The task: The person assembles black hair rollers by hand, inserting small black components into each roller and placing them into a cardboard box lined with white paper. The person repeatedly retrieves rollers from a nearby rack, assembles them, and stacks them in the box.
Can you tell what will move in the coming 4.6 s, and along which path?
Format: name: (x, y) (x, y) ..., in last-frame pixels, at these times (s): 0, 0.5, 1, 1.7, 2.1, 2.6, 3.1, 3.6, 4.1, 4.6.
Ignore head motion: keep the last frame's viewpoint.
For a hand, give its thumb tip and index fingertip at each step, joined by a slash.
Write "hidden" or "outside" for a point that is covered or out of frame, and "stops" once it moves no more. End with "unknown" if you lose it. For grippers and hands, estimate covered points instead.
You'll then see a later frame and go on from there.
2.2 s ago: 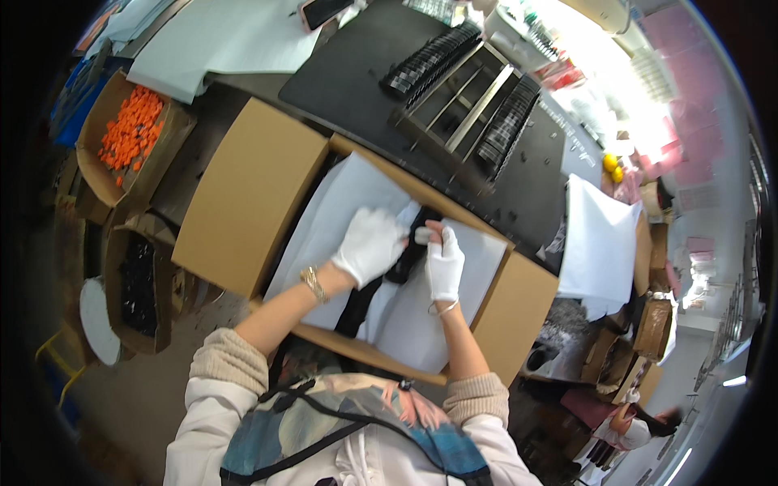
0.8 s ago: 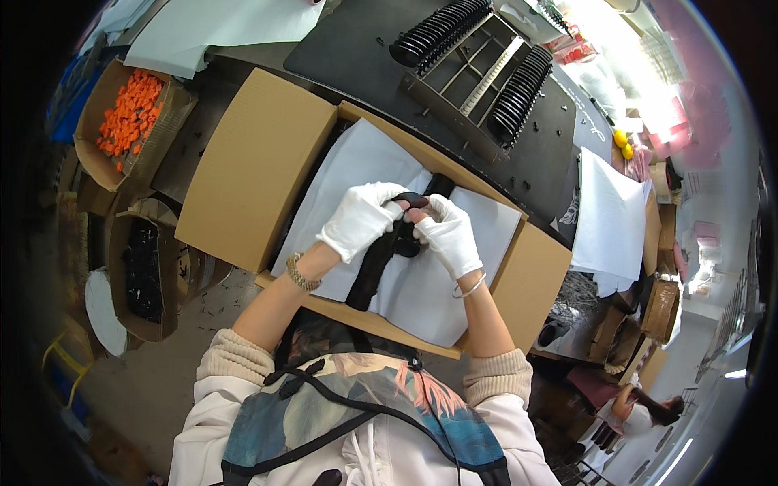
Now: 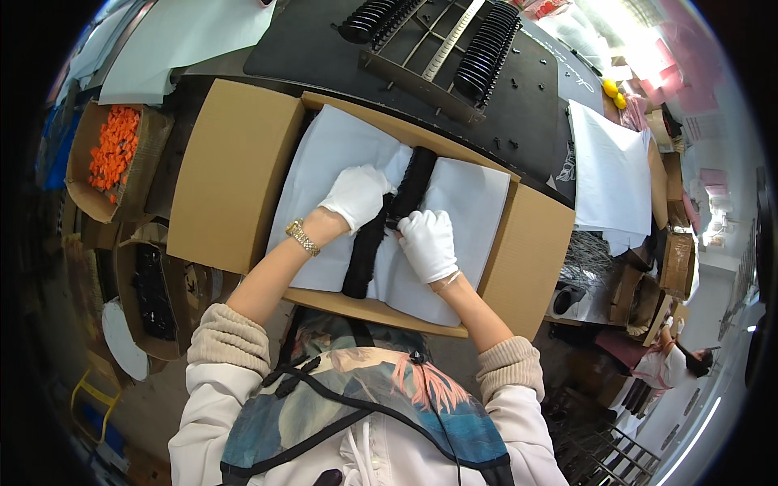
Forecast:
bunch of black plastic pieces: (486, 49) (486, 49) (477, 67) (472, 63) (468, 70) (457, 90) (472, 100) (368, 259) (408, 231) (393, 219)
left hand: (374, 190)/(380, 192) (435, 105)/(445, 84) (503, 18)/(503, 13) (512, 18)/(493, 18) (512, 34)/(492, 34) (489, 76)/(467, 72) (481, 93)/(480, 85) (371, 246)/(379, 237) (388, 222)/(391, 190) (377, 230)/(385, 200)
right hand: (402, 234)/(411, 231) (444, 151)/(475, 133) (443, 104)/(454, 100) (438, 106)/(458, 95) (440, 100)/(459, 91) (426, 92)/(438, 85) (467, 84)/(482, 86) (378, 263)/(367, 255) (405, 244)/(417, 222) (399, 247)/(408, 209)

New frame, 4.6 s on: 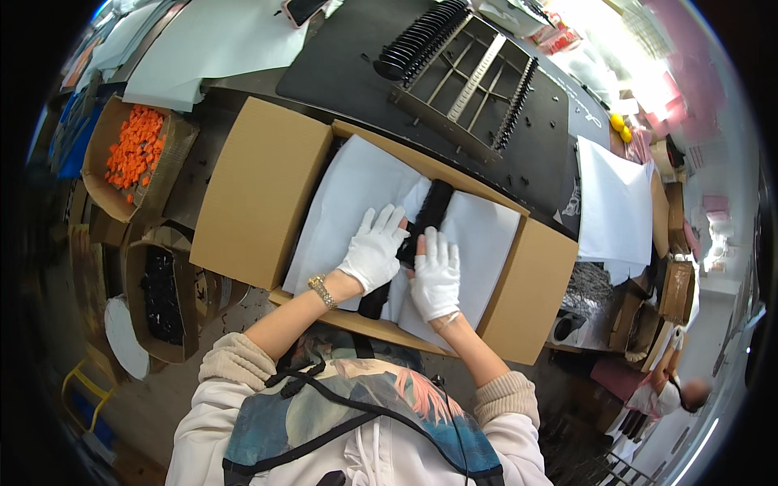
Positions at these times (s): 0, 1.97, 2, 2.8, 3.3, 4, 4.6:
metal rack: (468, 85) (489, 92) stops
bunch of black plastic pieces: (421, 39) (421, 82) (422, 81) (419, 100) (377, 189) (406, 257) (411, 258)
left hand: (393, 255)/(403, 227) (476, 22)/(457, 26) (473, 26)/(453, 31) (447, 80)/(431, 91) (384, 181)/(386, 169) (399, 245)/(409, 230) (394, 248)/(405, 228)
right hand: (413, 272)/(424, 237) (481, 110)/(494, 112) (481, 109)/(494, 111) (415, 110)/(440, 114) (390, 200)/(398, 186) (415, 279)/(421, 254) (433, 250)/(437, 251)

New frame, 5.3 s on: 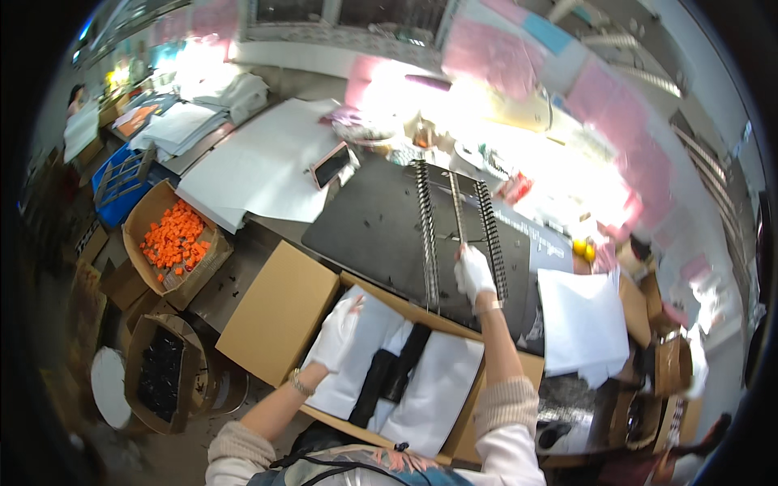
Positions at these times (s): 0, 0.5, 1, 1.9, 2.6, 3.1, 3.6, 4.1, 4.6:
metal rack: (459, 237) (413, 194) (386, 210) (113, 377) (113, 349) (113, 346) (248, 282) (509, 417) outside
left hand: (359, 303)/(369, 292) (410, 243)/(409, 244) (412, 232)/(409, 236) (116, 383)/(117, 386) (111, 358)/(110, 361) (110, 349)/(112, 354) (220, 308)/(215, 310) (477, 421)/(478, 426) outside
right hand: (460, 243)/(455, 257) (482, 151)/(466, 134) (413, 159)/(414, 134) (204, 243)/(209, 237) (161, 317)/(173, 315) (366, 282)/(361, 295) (584, 412)/(584, 408) (508, 472)/(516, 465) outside

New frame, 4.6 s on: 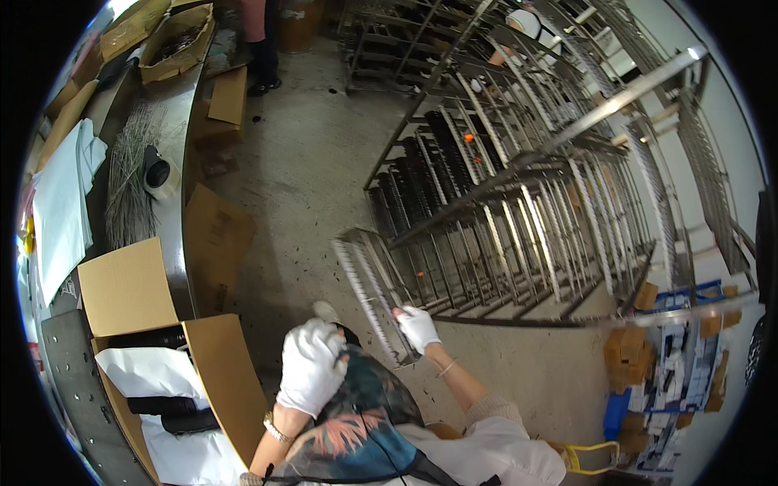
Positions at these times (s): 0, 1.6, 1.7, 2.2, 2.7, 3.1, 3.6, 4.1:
metal rack: hidden (373, 308) (361, 302) (311, 257) (167, 317) (85, 431) (79, 424) (99, 439)
left hand: (342, 361)/(340, 343) (376, 330)/(372, 330) (377, 311)/(373, 308) (379, 299)/(369, 302) outside unknown
right hand: (392, 310)/(393, 316) (383, 297)/(385, 300) (371, 292)/(372, 299) (349, 243)/(354, 249) (228, 334)/(215, 303) (139, 461)/(126, 458) (100, 442)/(98, 444) (101, 420)/(83, 413)

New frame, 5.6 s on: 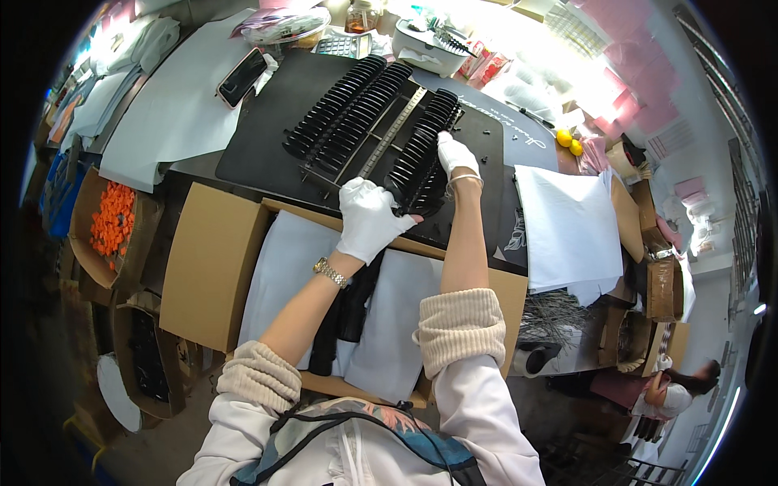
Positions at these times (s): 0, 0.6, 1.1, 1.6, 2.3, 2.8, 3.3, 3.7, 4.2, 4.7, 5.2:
bunch of black plastic pieces: (432, 188) (419, 220) (379, 308) (343, 265) hidden hidden hidden hidden hidden hidden hidden
bunch of black plastic pieces: (362, 115) (362, 115) (362, 115) (362, 115) (362, 115) (373, 130) (371, 125) (366, 134) (343, 165) (326, 207) (357, 255)
left hand: (416, 221)/(389, 213) (418, 228)/(392, 208) (397, 308)/(390, 271) (303, 277)/(299, 263) (328, 167)/(322, 157) (336, 169)/(334, 169) (335, 173)/(332, 171) (341, 164)/(336, 161) (341, 166)/(337, 174) (287, 204)/(281, 180) (311, 285)/(305, 263)
right hand: (441, 133)/(443, 149) (413, 200)/(420, 202) (405, 273)/(386, 268) (351, 270)/(361, 243) (372, 121)/(391, 116) (425, 51)/(418, 58) (407, 55)/(416, 64) (386, 86)/(390, 96) (330, 154)/(339, 155) (310, 213)/(322, 200) (357, 265)/(362, 246)

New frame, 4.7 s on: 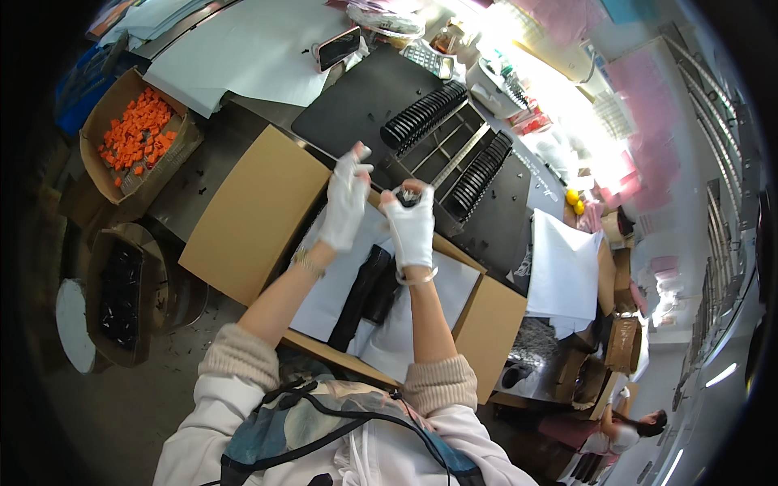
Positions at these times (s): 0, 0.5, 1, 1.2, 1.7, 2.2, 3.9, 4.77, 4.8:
bunch of black plastic pieces: (408, 194) (403, 244) (380, 236) (380, 234) (391, 263) (388, 244) hidden hidden hidden
bunch of black plastic pieces: (479, 174) (479, 174) (479, 174) (479, 174) (479, 174) (479, 174) (488, 164) (457, 194) (456, 196)
white paper liner: (334, 279) (334, 279) (324, 243) (322, 244) (329, 248) (324, 265) (335, 289) stops
left hand: (371, 180)/(365, 157) (362, 259)/(362, 238) (346, 255)/(349, 245) (346, 252)/(350, 242) (395, 242)/(399, 237) (359, 228)/(366, 222) (523, 130)/(509, 134) (490, 180)/(468, 176) (487, 180)/(468, 175)
right hand: (388, 195)/(399, 188) (399, 253)/(406, 238) (376, 234)/(380, 231) (370, 234)/(379, 228) (375, 320)/(380, 312) (384, 294)/(386, 290) (416, 220)/(444, 210) (433, 205)/(447, 199) (433, 203)/(446, 198)

